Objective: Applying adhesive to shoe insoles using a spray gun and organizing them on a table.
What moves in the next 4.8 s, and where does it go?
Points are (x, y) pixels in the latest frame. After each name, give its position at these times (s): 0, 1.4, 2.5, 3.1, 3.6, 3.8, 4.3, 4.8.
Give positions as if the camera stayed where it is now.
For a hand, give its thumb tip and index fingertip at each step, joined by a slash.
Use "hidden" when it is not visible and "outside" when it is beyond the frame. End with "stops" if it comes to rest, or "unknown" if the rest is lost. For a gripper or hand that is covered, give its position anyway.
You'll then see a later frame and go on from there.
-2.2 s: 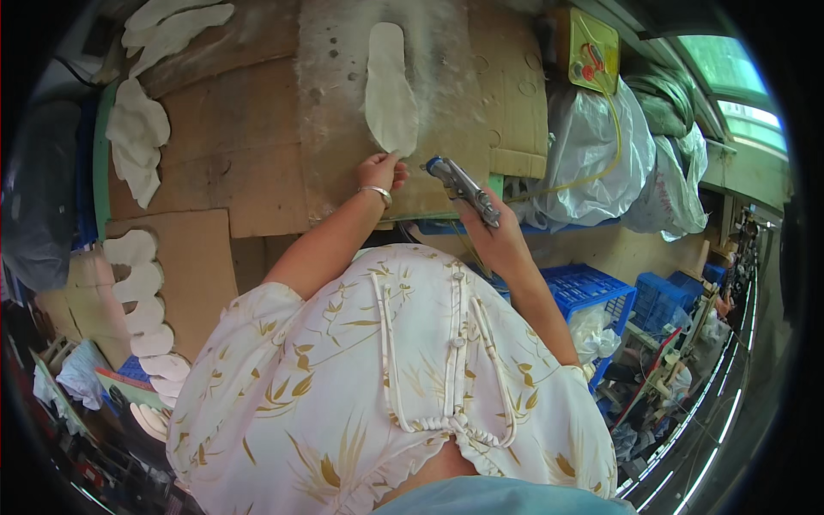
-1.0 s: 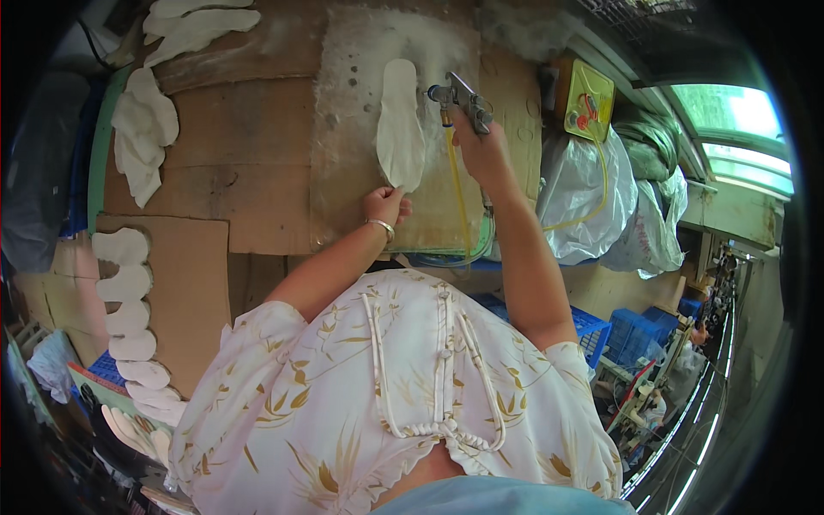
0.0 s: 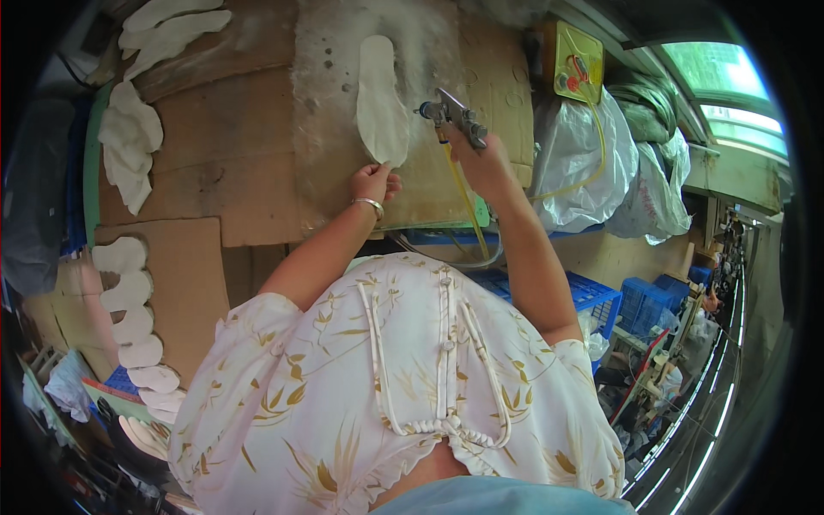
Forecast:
metal spray gun: (457, 116) (453, 167) (521, 128) (460, 142) (343, 186) (321, 199) (322, 203) (369, 188)
white fleece-backed insole: (381, 102) (382, 101) (387, 87) (173, 185) (118, 364) (136, 393) (196, 384) (175, 388)
left hand: (390, 164)/(388, 171) (389, 164)/(389, 170) (399, 134)/(401, 138) (175, 283)/(166, 263) (131, 416)/(126, 411) (149, 429)/(144, 425) (221, 409)/(218, 406) (257, 394)/(260, 383)
right hand: (450, 132)/(459, 151) (448, 182)/(456, 190) (525, 146)/(511, 147) (479, 154)/(464, 151) (358, 196)/(357, 192) (333, 207)/(335, 203) (333, 211)/(338, 204) (381, 197)/(382, 199)

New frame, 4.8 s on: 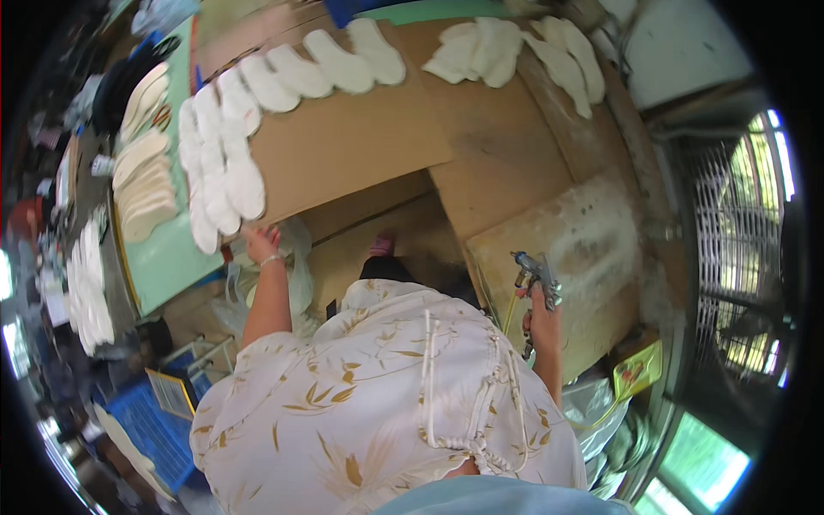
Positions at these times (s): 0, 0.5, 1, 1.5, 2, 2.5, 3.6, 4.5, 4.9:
metal spray gun: (538, 276) (565, 299) (564, 304) (559, 299) (558, 295) (557, 298) (546, 336) stops
white fleece-backed insole: hidden (476, 43) (476, 43) (472, 39) (466, 36) (467, 22) (533, 172) (521, 171) (529, 145)
left hand: (251, 226)/(261, 227) (447, 127)/(440, 111) (459, 57)/(457, 48) (458, 73)/(460, 56) (453, 51)/(448, 55) (461, 12)/(463, 13) (485, 169)/(502, 167) (475, 170)/(493, 174) (526, 128)/(528, 125)
right hand: (539, 287)/(531, 288) (561, 305)/(552, 302) (561, 308)/(555, 304) (555, 302)/(553, 298) (554, 299)/(551, 294) (554, 304)/(552, 298) (543, 341)/(533, 337) stops

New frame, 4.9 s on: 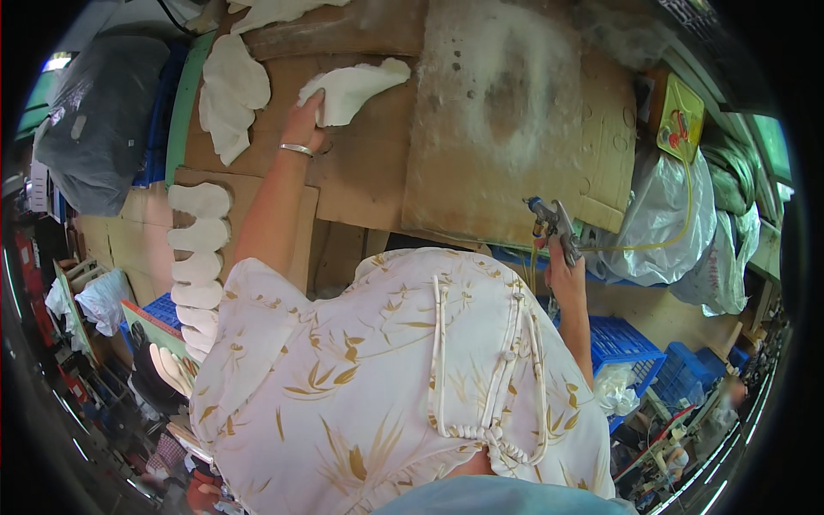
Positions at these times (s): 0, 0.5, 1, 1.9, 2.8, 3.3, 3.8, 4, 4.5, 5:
metal spray gun: (556, 227) (564, 236) (573, 249) (574, 251) (575, 248) (576, 237) (561, 214) (561, 207) (563, 221) (538, 199)
white fleece-backed insole: (353, 88) (370, 87) (408, 81) (442, 142) (435, 149) (438, 143) (334, 118) (317, 112) outside (298, 6)
left hand: (324, 93)/(326, 82) (361, 77)/(355, 63) (407, 73)/(403, 55) (448, 207)/(458, 193) (442, 178)/(433, 169) (433, 171)/(432, 147) (344, 148)/(321, 117) (324, 139)/(298, 110) outside (310, 82)/(296, 79)
right hand: (555, 237)/(546, 242) (562, 249)/(551, 250) (569, 262)/(559, 262) (572, 263)/(561, 266) (571, 259)/(562, 257) (575, 249)/(564, 251) (563, 229)/(554, 224) (563, 221)/(554, 215) (559, 232)/(555, 224) (533, 211)/(529, 207)

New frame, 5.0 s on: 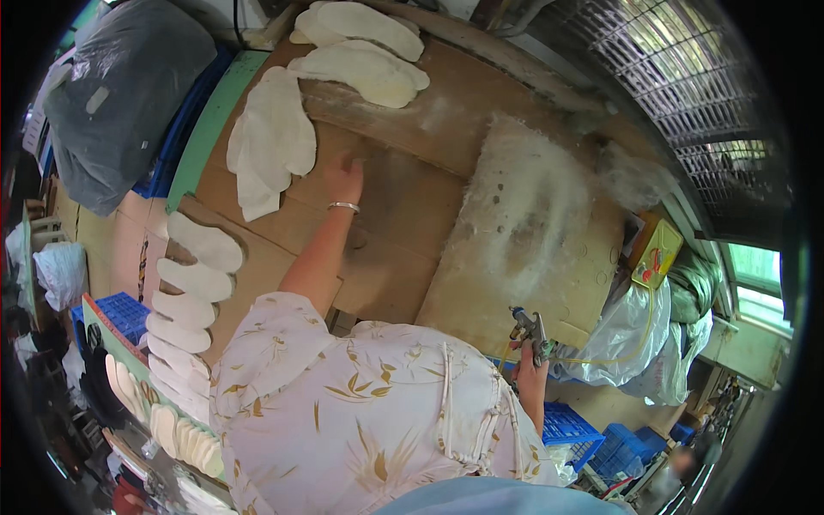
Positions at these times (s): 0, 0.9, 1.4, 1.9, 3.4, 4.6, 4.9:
metal spray gun: (533, 333) (535, 342) (569, 394) (617, 412) (561, 338) (601, 261) (590, 282)
white fleece-backed insole: (274, 126) (371, 141) (560, 185) (512, 237) (516, 244) stops
left hand: (356, 161)/(342, 150) (364, 132)/(357, 132) (533, 226)/(529, 221) (486, 287)/(484, 289) (490, 292)/(486, 295) stops
right hand: (528, 344)/(524, 338) (533, 351)/(525, 347) (562, 403)/(554, 398) (606, 420)/(606, 408) (554, 353)/(552, 353) (593, 270)/(585, 281) (581, 293)/(573, 299)

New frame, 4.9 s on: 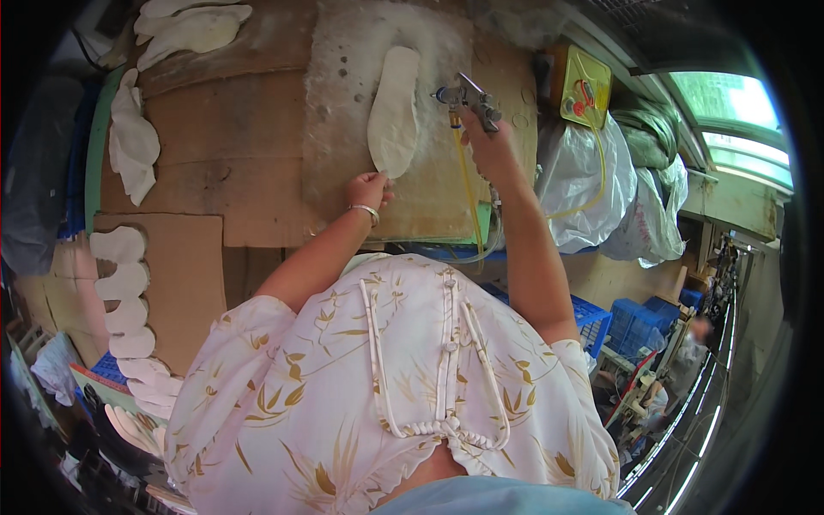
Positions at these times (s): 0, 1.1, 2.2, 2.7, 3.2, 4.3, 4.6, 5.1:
metal spray gun: (471, 100) (452, 192) (470, 76) (516, 147) (425, 157) (349, 216) (362, 225) (372, 209)
white fleece-backed insole: (394, 113) (393, 112) (396, 111) (365, 111) (153, 283) (166, 381) (186, 368) (179, 373)
left hand: (385, 172)/(385, 178) (383, 174)/(382, 175) (386, 174)/(386, 177) (361, 136)/(363, 134) (166, 310)/(166, 310) (203, 377)/(207, 379) (222, 365)/(223, 361) (205, 365)/(206, 363)
right hand: (463, 114)/(463, 130) (447, 208)/(452, 212) (461, 91)/(460, 106) (522, 162)/(509, 161) (441, 171)/(431, 168) (361, 230)/(361, 220) (374, 237)/(372, 230) (383, 222)/(387, 226)

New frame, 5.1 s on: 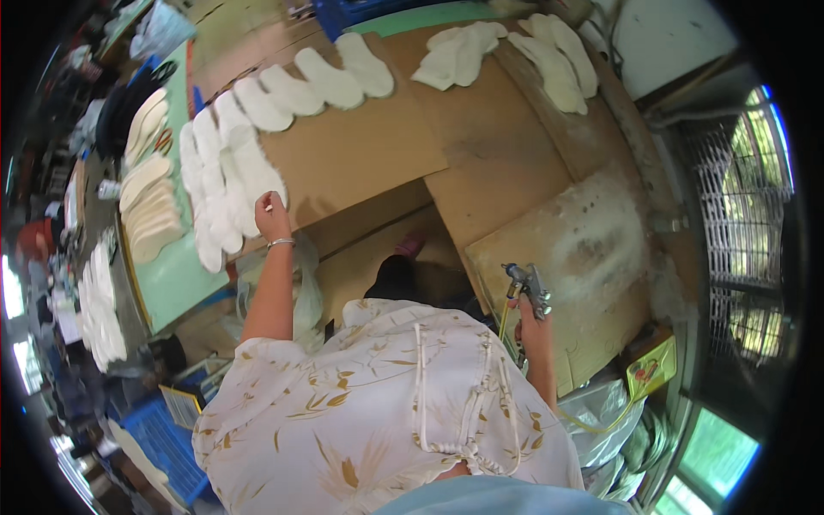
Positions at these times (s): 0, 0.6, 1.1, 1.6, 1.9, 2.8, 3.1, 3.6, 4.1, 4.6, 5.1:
metal spray gun: (529, 286) (550, 295) (546, 325) (530, 393) (561, 405) (577, 327) (599, 310) (630, 288) (631, 288) (608, 311) (575, 329)
white fleece-backed insole: (465, 54) (465, 54) (606, 71) (586, 250) (573, 256) (567, 256) stops
left hand: (277, 193)/(274, 193) (451, 71)/(440, 71) (600, 67)/(594, 67) (558, 255)/(553, 254) (538, 269)/(530, 269) (529, 276)/(522, 279) stops
right hand: (527, 299)/(519, 304) (542, 299)/(534, 301) (533, 330)/(528, 331) (520, 392)/(515, 389) (550, 406)/(546, 397) (568, 333)/(562, 340) (590, 314)/(582, 322) (621, 289)/(611, 297) (624, 288)/(611, 300) (601, 313)/(589, 326) (567, 333)/(559, 341)

